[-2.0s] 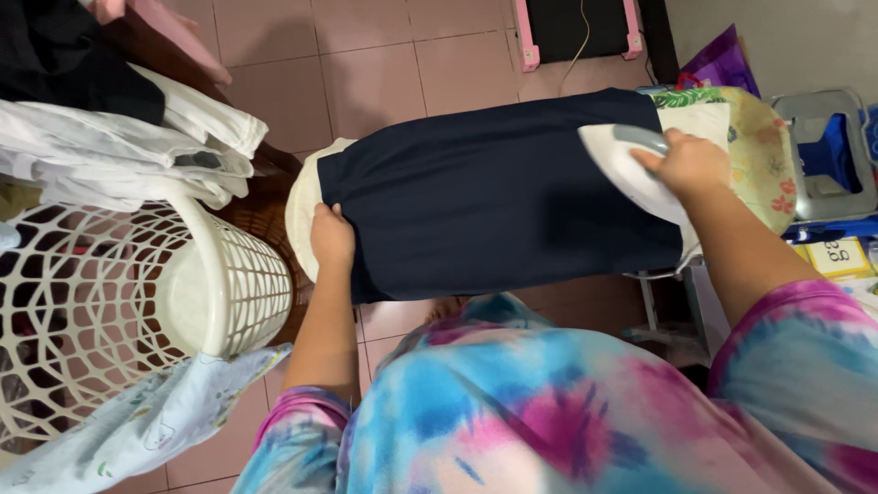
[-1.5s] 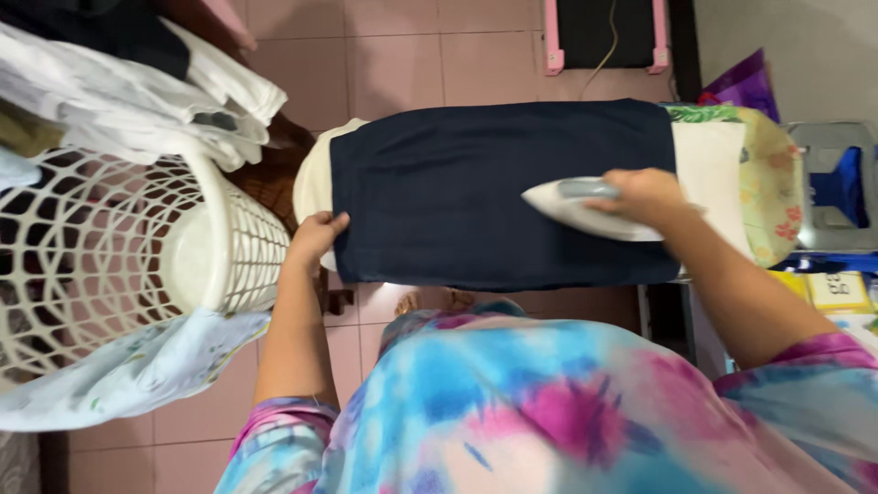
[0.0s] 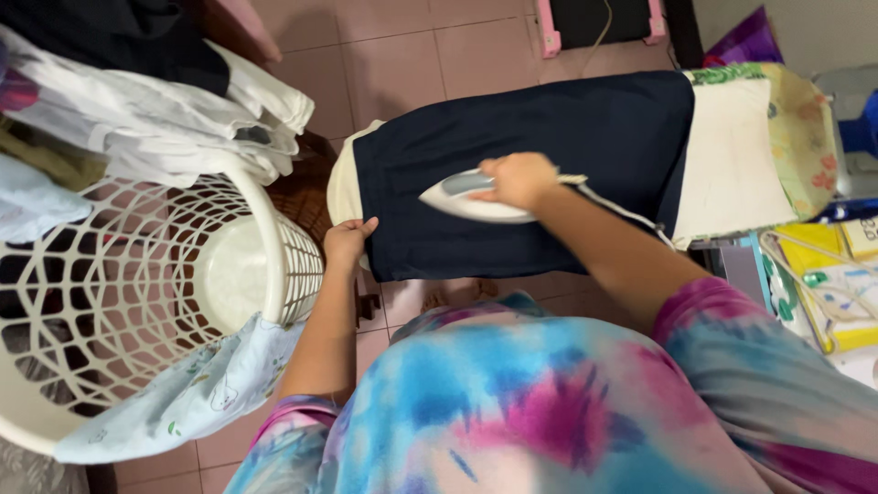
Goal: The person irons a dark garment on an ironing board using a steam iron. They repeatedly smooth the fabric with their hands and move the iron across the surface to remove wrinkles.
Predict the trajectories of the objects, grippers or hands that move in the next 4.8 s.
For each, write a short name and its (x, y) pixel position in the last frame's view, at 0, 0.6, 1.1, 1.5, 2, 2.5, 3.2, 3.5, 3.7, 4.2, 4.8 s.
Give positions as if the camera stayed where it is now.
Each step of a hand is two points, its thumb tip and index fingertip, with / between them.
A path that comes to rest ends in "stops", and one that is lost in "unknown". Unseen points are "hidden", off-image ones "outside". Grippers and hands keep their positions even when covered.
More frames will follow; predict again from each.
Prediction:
white and gray steam iron: (480, 196) (685, 157) (772, 155) (772, 155) (772, 155) (756, 175) (437, 225) (424, 208) (449, 205) (451, 206) (448, 213)
dark navy skirt: (521, 176) (519, 178) (518, 183) (526, 187) (545, 193) (537, 190) (545, 182) stops
left hand: (375, 221)/(372, 227) (368, 217)/(366, 222) (378, 215)/(365, 216) (395, 226)/(373, 221) (395, 204)/(391, 221) (389, 204)/(385, 201) (379, 214)/(363, 212) (393, 231)/(386, 226) (391, 235)/(385, 232) stops
right hand: (470, 200)/(487, 174) (683, 140)/(718, 132) (716, 135)/(720, 131) (679, 173)/(694, 168) (726, 200)/(759, 180) (758, 159)/(797, 164) (434, 217)/(452, 206) (421, 199)/(436, 186) (454, 203)/(460, 188) (457, 204)/(461, 187) (456, 213)/(459, 194)

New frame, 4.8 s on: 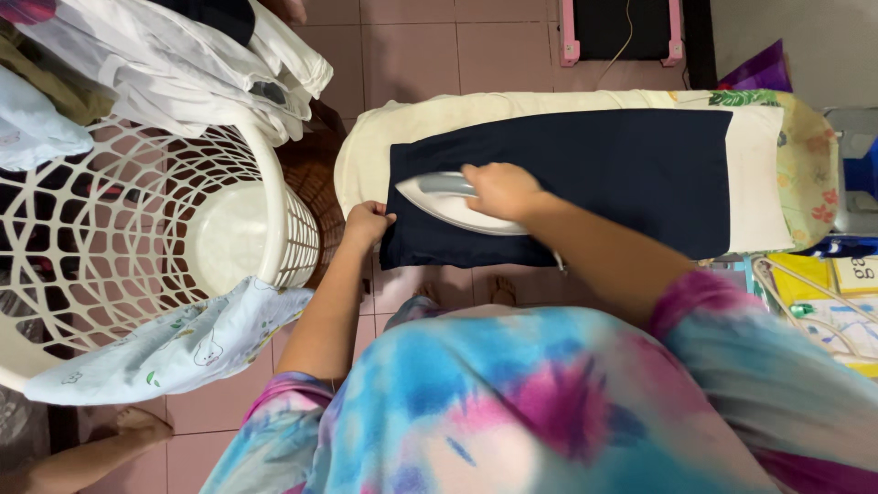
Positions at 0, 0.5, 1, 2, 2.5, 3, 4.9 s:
white and gray steam iron: (461, 202) (470, 211) (495, 227) (515, 206) (478, 192) (553, 200) (782, 159)
dark navy skirt: (560, 188) (561, 186) (560, 184) (556, 183) (548, 182) (550, 180) outside
left hand: (394, 217)/(390, 216) (392, 214)/(390, 212) (391, 208)/(390, 206) (385, 208)/(383, 208) (377, 203)/(373, 202) (387, 196)/(377, 197) outside
right hand: (469, 202)/(475, 184) (475, 216)/(480, 198) (511, 238)/(509, 220) (526, 207)/(533, 193) (487, 192)/(489, 175) (563, 204)/(567, 188) unknown

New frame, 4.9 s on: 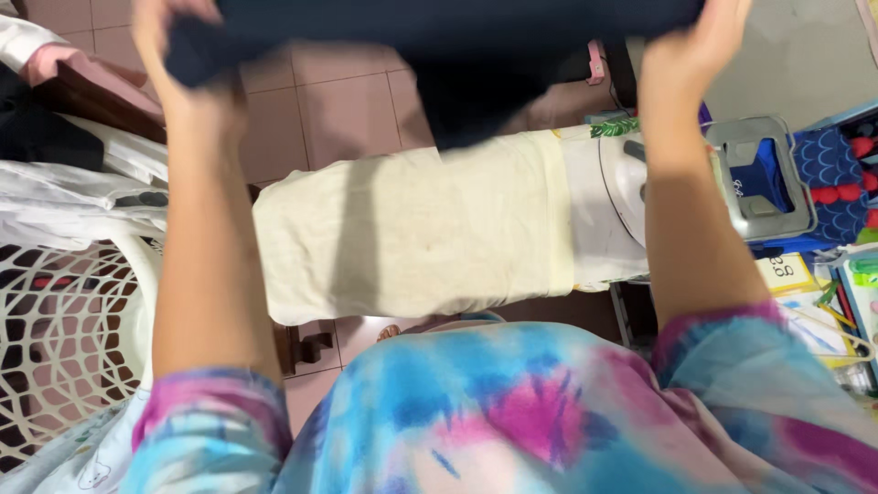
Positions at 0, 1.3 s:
dark navy skirt: (453, 48) (455, 215)
left hand: (220, 33)/(215, 8) (307, 281)/(302, 278)

